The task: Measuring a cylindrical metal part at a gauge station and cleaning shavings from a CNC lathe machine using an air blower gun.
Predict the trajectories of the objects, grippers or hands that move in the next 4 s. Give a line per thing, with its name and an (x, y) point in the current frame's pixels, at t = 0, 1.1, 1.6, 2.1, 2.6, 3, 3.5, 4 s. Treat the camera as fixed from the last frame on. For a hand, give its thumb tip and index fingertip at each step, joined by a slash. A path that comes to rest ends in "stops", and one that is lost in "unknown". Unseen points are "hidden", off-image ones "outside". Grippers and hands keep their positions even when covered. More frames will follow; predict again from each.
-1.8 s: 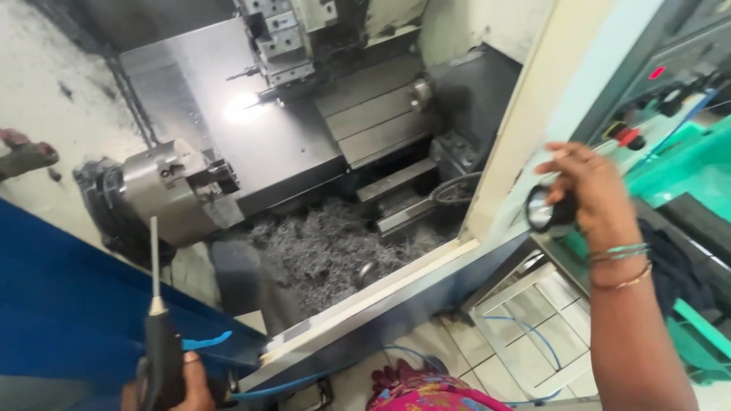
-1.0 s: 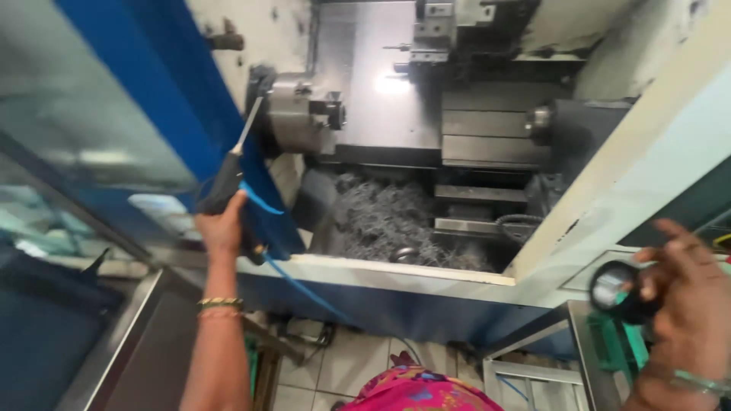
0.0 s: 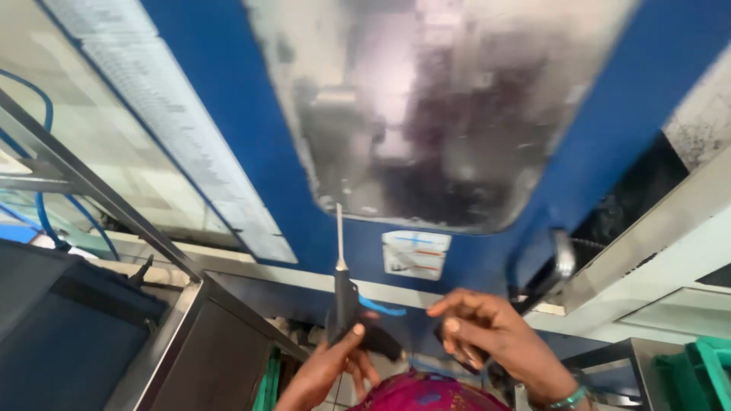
black air blower gun: (345, 306) (466, 317) (481, 358) (504, 362) (466, 372) (464, 347) (461, 347) (481, 345)
black cylindrical metal ring: (463, 340) (306, 306) (336, 296) (337, 314) (323, 309) (320, 310) (313, 312) (314, 319)
left hand: (365, 327)/(377, 320) (318, 264)/(344, 261) (341, 269)/(340, 265) (361, 299)/(360, 278) (342, 279)/(352, 266) (344, 279)/(350, 271) (334, 279)/(339, 273) (332, 296)/(338, 286)
right hand: (450, 319)/(433, 312) (471, 356)/(465, 326) (500, 395)/(515, 365) (527, 393)/(543, 390) (484, 395)/(492, 379) (476, 386)/(491, 380) (474, 379)/(490, 384) (504, 388)/(510, 385)

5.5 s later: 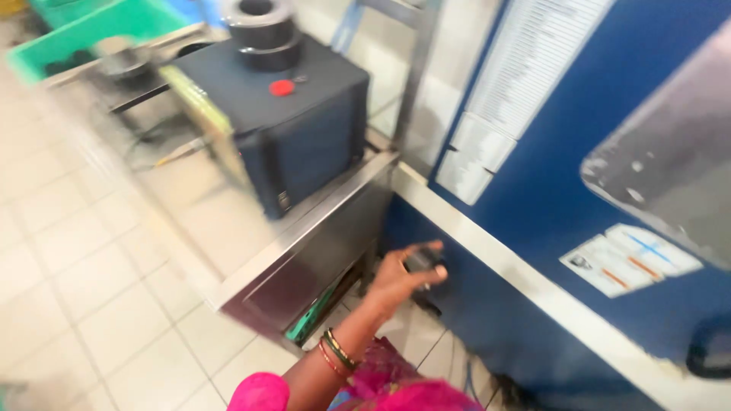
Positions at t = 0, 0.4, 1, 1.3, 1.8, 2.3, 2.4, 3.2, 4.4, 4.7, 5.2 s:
black cylindrical metal ring: (424, 265) (416, 403) outside outside outside (85, 135) (95, 111) (121, 43) (130, 58) stops
left hand: (441, 270)/(437, 243) outside/(426, 382) outside outside outside/(17, 276) (64, 116)/(85, 133) (78, 85)/(99, 97) (143, 78)/(160, 96) (143, 75)/(156, 95) (141, 74)/(154, 94) (144, 76)/(161, 93)

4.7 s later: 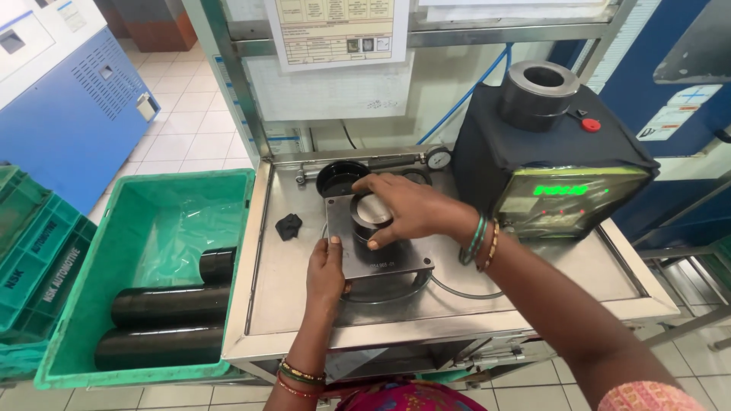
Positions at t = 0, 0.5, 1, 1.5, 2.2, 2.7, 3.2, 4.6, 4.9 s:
black cylindrical metal ring: (372, 217) (374, 213) (266, 293) (183, 259) (210, 252) (178, 257) (171, 268) hidden hidden
small black wiping pad: (288, 226) (288, 226) (288, 226) (281, 226) (238, 234) (210, 235) (254, 210) (300, 231) (300, 231)
left hand: (334, 236)/(347, 246) (331, 236)/(341, 243) (282, 312)/(267, 265) (162, 256)/(178, 244) (208, 247)/(191, 224) (164, 249)/(188, 243) (145, 247)/(187, 257) (423, 260)/(412, 241) outside
right hand: (376, 247)/(358, 190) (361, 236)/(369, 179) (275, 289)/(264, 250) (273, 229)/(280, 224) (225, 223)/(223, 227) (188, 235)/(185, 232) (239, 204)/(231, 194) outside outside

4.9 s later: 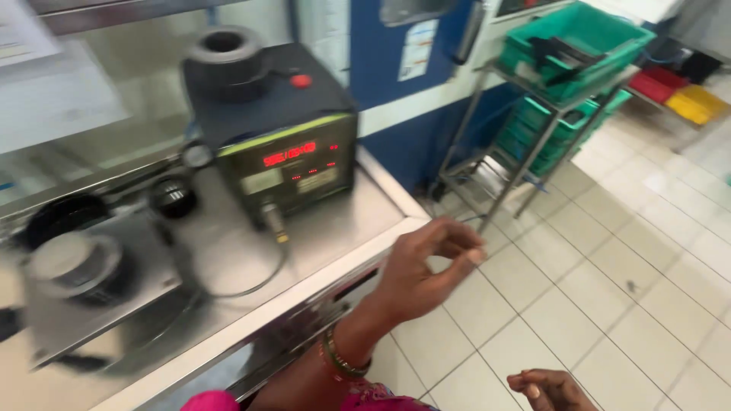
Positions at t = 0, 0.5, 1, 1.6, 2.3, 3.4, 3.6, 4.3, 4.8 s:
black air blower gun: hidden (579, 67) (579, 67) (586, 53) (442, 50) (491, 9) (484, 11) (410, 46) (378, 21)
blue sliding lathe door with window: (405, 40) (405, 40) (405, 40) (405, 40) (405, 40) outside outside outside outside
black cylindrical metal ring: hidden hidden hidden hidden hidden (564, 32) (571, 25) (563, 24) (530, 35)
dark cloth rag: (548, 55) (548, 55) (548, 55) (548, 55) (541, 46) outside outside outside hidden
left hand: (477, 253)/(475, 242) (657, 146)/(653, 144) (599, 98)/(591, 96) (590, 61)/(567, 63) (455, 51)/(446, 58) (502, 8)/(490, 16) (495, 11)/(485, 16) (420, 46)/(414, 49) (389, 23)/(377, 26)
right hand: (533, 381)/(528, 378) (619, 318)/(618, 321) (620, 211)/(615, 213) (601, 129)/(596, 130) (543, 51)/(538, 43) (569, 27)/(565, 35) (585, 16)/(576, 24) (578, 16)/(563, 23) unknown

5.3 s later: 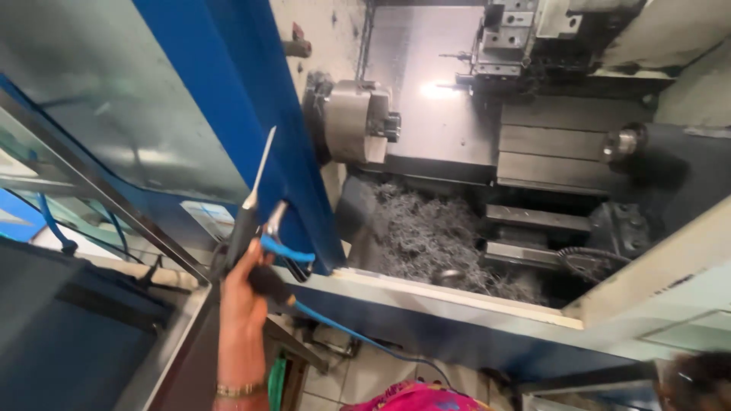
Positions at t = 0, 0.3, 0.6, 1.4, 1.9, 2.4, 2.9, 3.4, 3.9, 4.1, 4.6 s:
black air blower gun: (240, 237) (246, 278) (378, 273) (349, 216) (326, 232) (332, 216) (332, 218) (374, 163) (407, 190) (388, 163) (396, 194)
blue sliding lathe door with window: (137, 120) (168, 126) stops
black cylindrical metal ring: (699, 382) (515, 267) (472, 203) (411, 97) (412, 97) (409, 92) (411, 91) (441, 117) (481, 151) (481, 156) (491, 178)
black cylindrical metal ring: (392, 127) (392, 127) (392, 127) (388, 127) (389, 130) (390, 129) (391, 131) (415, 159) (450, 189) (451, 191) (467, 215)
left hand: (259, 246)/(260, 235) (241, 337)/(280, 311) (372, 297)/(376, 279) (364, 236)/(350, 235) (337, 248)/(324, 240) (343, 231)/(331, 225) (344, 232)/(331, 235) (390, 169)/(375, 175) (408, 196)/(396, 195) (409, 176)/(393, 178) (414, 204)/(397, 203)
right hand: (726, 378)/(687, 332) (534, 276)/(519, 244) (486, 206)/(473, 187) (433, 86)/(404, 95) (435, 87)/(405, 95) (430, 82)/(399, 94) (432, 80)/(401, 94) (463, 108)/(433, 111) (505, 141)/(473, 142) (507, 147)/(477, 149) (516, 165)/(486, 168)

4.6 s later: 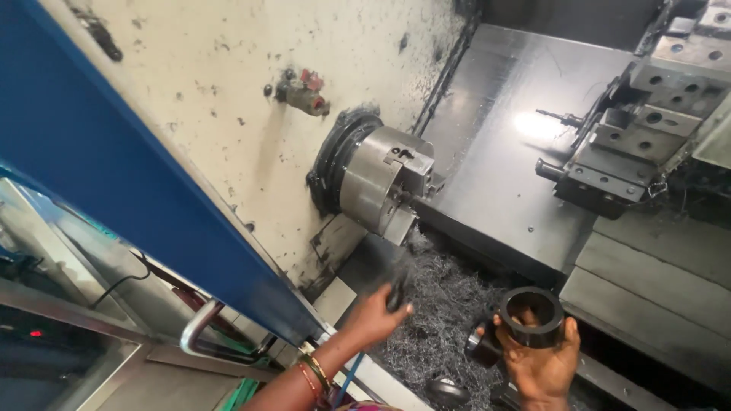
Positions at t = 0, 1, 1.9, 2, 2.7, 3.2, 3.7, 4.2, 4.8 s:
black air blower gun: (399, 285) (434, 262) (369, 269) (375, 260) (404, 249) (376, 219) (417, 296) (415, 276) (424, 252)
black cylindrical metal ring: (532, 317) (527, 326) (520, 329) (518, 326) (517, 334) (513, 339) (520, 348) (528, 351) (526, 352)
black cylindrical metal ring: (483, 345) (481, 345) (480, 349) (479, 349) (480, 357) (477, 359) (486, 368) (491, 371) (491, 371)
left hand: (413, 311)/(398, 293) (438, 293)/(418, 275) (386, 286)/(367, 282) (390, 280)/(373, 273) (411, 288)/(391, 269) (387, 241)/(373, 242) (410, 344)/(401, 299) (406, 315)/(400, 288) (409, 293)/(409, 262)
right hand: (575, 320)/(531, 297) (572, 327)/(526, 305) (561, 329)/(515, 313) (558, 328)/(512, 313) (557, 335)/(508, 319) (554, 339)/(511, 329) (560, 347)/(513, 334) (565, 353)/(521, 342) (562, 352)/(513, 339)

